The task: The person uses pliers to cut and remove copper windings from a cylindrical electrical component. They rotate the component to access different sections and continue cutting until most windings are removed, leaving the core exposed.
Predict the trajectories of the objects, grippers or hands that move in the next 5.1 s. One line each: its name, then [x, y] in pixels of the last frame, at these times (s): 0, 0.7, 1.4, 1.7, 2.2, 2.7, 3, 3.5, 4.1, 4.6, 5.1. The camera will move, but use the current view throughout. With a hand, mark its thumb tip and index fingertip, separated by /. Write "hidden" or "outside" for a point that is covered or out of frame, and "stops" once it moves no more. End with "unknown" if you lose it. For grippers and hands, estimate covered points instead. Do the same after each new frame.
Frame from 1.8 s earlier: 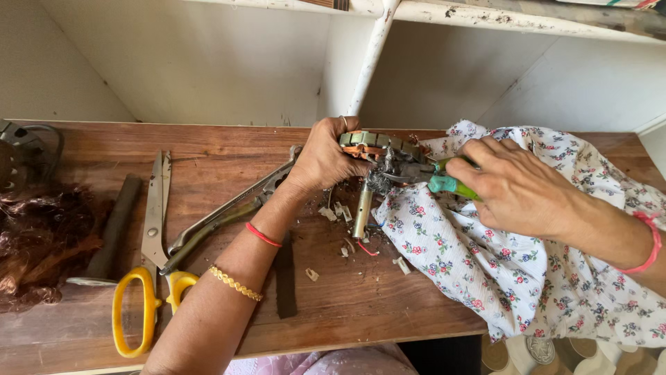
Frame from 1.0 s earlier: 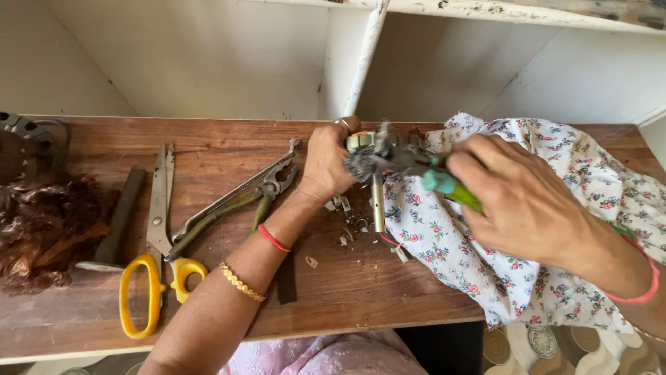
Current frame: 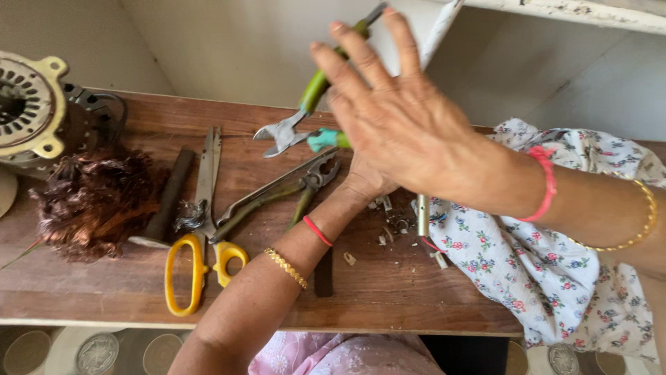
motor stator with copper windings and shaft: [423, 203] [414, 138] [429, 129] [428, 130] [429, 131] [428, 131] [429, 130] [434, 129] [433, 128] [431, 124] [425, 122]
green-handled cutting pliers: [310, 125] [477, 129] [481, 134] [482, 136] [481, 135] [482, 134] [483, 134] [478, 133] [475, 133] [475, 133] [513, 124]
left hand: [429, 146]/[408, 100] [415, 156]/[406, 134] [434, 146]/[421, 124] [434, 148]/[422, 122] [434, 149]/[422, 124] [433, 149]/[420, 125] [434, 151]/[420, 125] [440, 147]/[415, 102] [451, 143]/[411, 119] [442, 138]/[417, 117] [438, 132]/[405, 120]
right hand: [359, 125]/[352, 93] [485, 157]/[487, 133] [478, 159]/[482, 141] [479, 161]/[483, 140] [479, 160]/[481, 142] [482, 161]/[482, 141] [479, 159]/[483, 141] [479, 161]/[481, 140] [480, 162]/[480, 139] [479, 162]/[481, 137] [518, 151]/[526, 127]

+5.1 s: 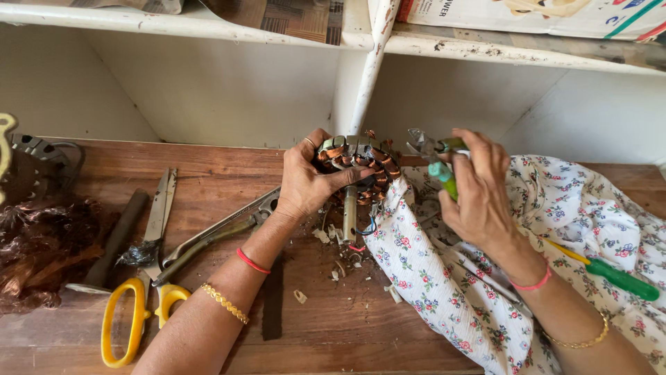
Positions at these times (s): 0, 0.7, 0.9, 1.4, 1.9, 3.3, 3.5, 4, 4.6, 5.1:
motor stator with copper windings and shaft: [354, 162] [355, 160] [357, 161] [357, 160] [358, 164] [362, 171] [362, 169] [363, 170] [365, 173] [367, 175]
green-handled cutting pliers: [439, 159] [438, 163] [440, 161] [440, 163] [443, 160] [453, 167] [455, 164] [453, 163] [448, 170] [452, 174]
left hand: [367, 172]/[336, 161] [371, 170]/[340, 157] [373, 171]/[338, 158] [373, 171]/[338, 158] [375, 175]/[336, 163] [374, 186]/[353, 166] [374, 185]/[348, 167] [376, 184]/[345, 170] [379, 187]/[346, 169] [379, 189]/[350, 168]
right hand: [448, 185]/[450, 162] [470, 177]/[474, 156] [472, 175]/[478, 158] [472, 173]/[480, 158] [480, 167]/[492, 152] [519, 179]/[499, 174] [529, 182]/[507, 164] [517, 182]/[500, 153] [520, 203]/[505, 165] [510, 192]/[514, 175]

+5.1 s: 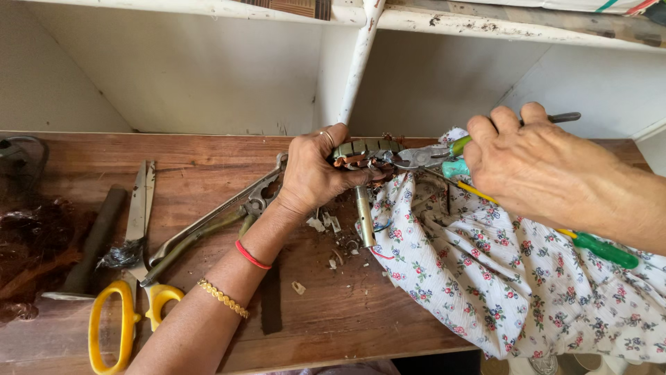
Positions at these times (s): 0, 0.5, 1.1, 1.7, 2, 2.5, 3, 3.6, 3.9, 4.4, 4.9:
green-handled cutting pliers: [450, 157] [440, 146] [461, 162] [457, 156] [446, 159] [448, 170] [443, 162] [442, 166] [445, 168] [446, 168] [450, 165]
left hand: [376, 175]/[345, 154] [367, 180]/[344, 159] [373, 171]/[357, 146] [383, 181]/[353, 154] [384, 179]/[359, 152] [378, 186]/[346, 166] [379, 182]/[363, 150] [374, 183]/[364, 152] [375, 186]/[348, 164] stops
right hand: [509, 173]/[512, 156] [469, 130]/[475, 119] [532, 192]/[501, 159] [528, 175]/[510, 160] [506, 187]/[505, 183] [523, 203]/[505, 178] [527, 187]/[519, 169] [522, 179]/[505, 167] [526, 190]/[507, 166] [523, 197]/[504, 162] [528, 177]/[501, 164]

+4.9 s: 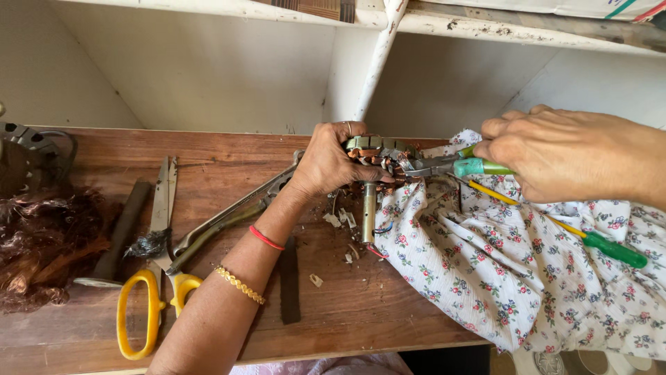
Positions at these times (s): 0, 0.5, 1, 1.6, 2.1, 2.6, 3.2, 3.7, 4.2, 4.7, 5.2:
green-handled cutting pliers: [459, 161] [450, 160] [441, 172] [470, 147] [452, 141] [445, 140] [446, 137] [450, 149] [450, 153] [450, 158] [458, 196]
small copper coil piece: hidden hidden hidden hidden hidden hidden [397, 131] [406, 126] [406, 138] [401, 142] [402, 156]
left hand: [388, 180]/[359, 162] [381, 169]/[367, 153] [384, 164]/[362, 151] [380, 167]/[364, 153] [383, 164]/[355, 154] [383, 164]/[358, 154] [385, 157]/[359, 140] [382, 159]/[352, 147] [380, 165]/[364, 147] [383, 163]/[358, 151] [381, 171]/[361, 151]
right hand: [535, 173]/[509, 160] [507, 162]/[519, 159] [483, 183]/[502, 162] [517, 149]/[530, 129] [499, 138]/[513, 122] [486, 150]/[495, 117] [500, 142]/[484, 127] [491, 171]/[484, 166] [491, 168]/[473, 151] [479, 158]/[483, 147] [492, 250]/[464, 232]

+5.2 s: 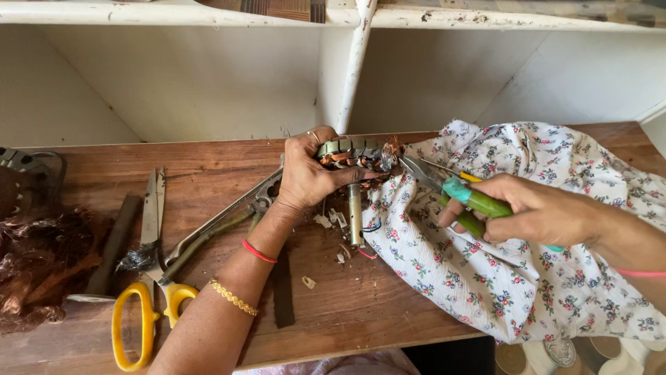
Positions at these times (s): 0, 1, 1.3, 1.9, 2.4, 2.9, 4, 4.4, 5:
motor stator with copper windings and shaft: [352, 161] [353, 163] [353, 164] [348, 163] [348, 162] [371, 136] [349, 169] [344, 176] [349, 171]
green-handled cutting pliers: [447, 192] [432, 193] [429, 195] [396, 209] [443, 173] [251, 188] [444, 76] [410, 151] [406, 155]
small copper coil piece: [389, 155] [389, 159] [389, 163] [395, 185] [396, 142] [208, 227] [153, 229] stops
left hand: [366, 172]/[345, 153] [369, 180]/[356, 146] [365, 180]/[349, 156] [360, 163]/[336, 150] [363, 161]/[334, 152] [326, 146]/[324, 137] [359, 168]/[350, 142] [352, 183]/[339, 158] [356, 177]/[345, 153]
right hand: [485, 244]/[457, 228] [476, 228]/[454, 222] [455, 242]/[435, 235] [443, 231]/[429, 208] [478, 213]/[472, 164] [298, 178]/[286, 165] [459, 110]/[457, 82] [425, 178]/[427, 149] [422, 181]/[425, 158]

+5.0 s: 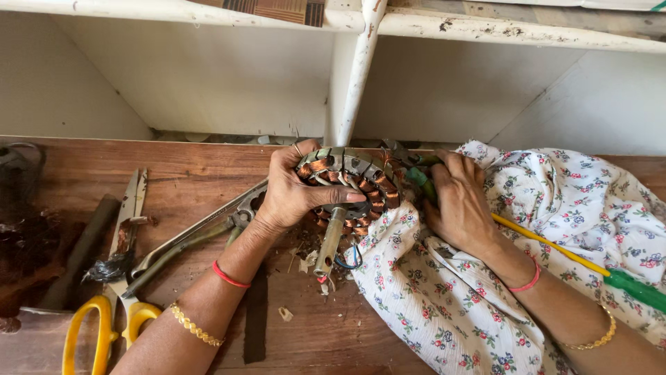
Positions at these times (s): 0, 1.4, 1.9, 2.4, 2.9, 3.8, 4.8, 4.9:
motor stator with copper windings and shaft: [347, 187] [356, 184] [358, 186] [359, 183] [358, 182] [360, 178] [363, 172] [364, 174]
green-handled cutting pliers: [416, 170] [422, 172] [422, 173] [422, 173] [422, 172] [452, 153] [430, 169] [434, 171]
left hand: [354, 196]/[343, 168] [351, 171]/[333, 173] [369, 192]/[349, 169] [373, 204]/[348, 169] [370, 187]/[341, 173] [357, 181]/[340, 169] [368, 175]/[346, 163] [371, 177]/[346, 166]
right hand: [432, 199]/[436, 174] [425, 192]/[429, 167] [425, 194]/[429, 166] [426, 194]/[429, 168] [424, 192]/[426, 165] [455, 179]/[459, 154] [445, 190]/[447, 165] [454, 192]/[452, 168]

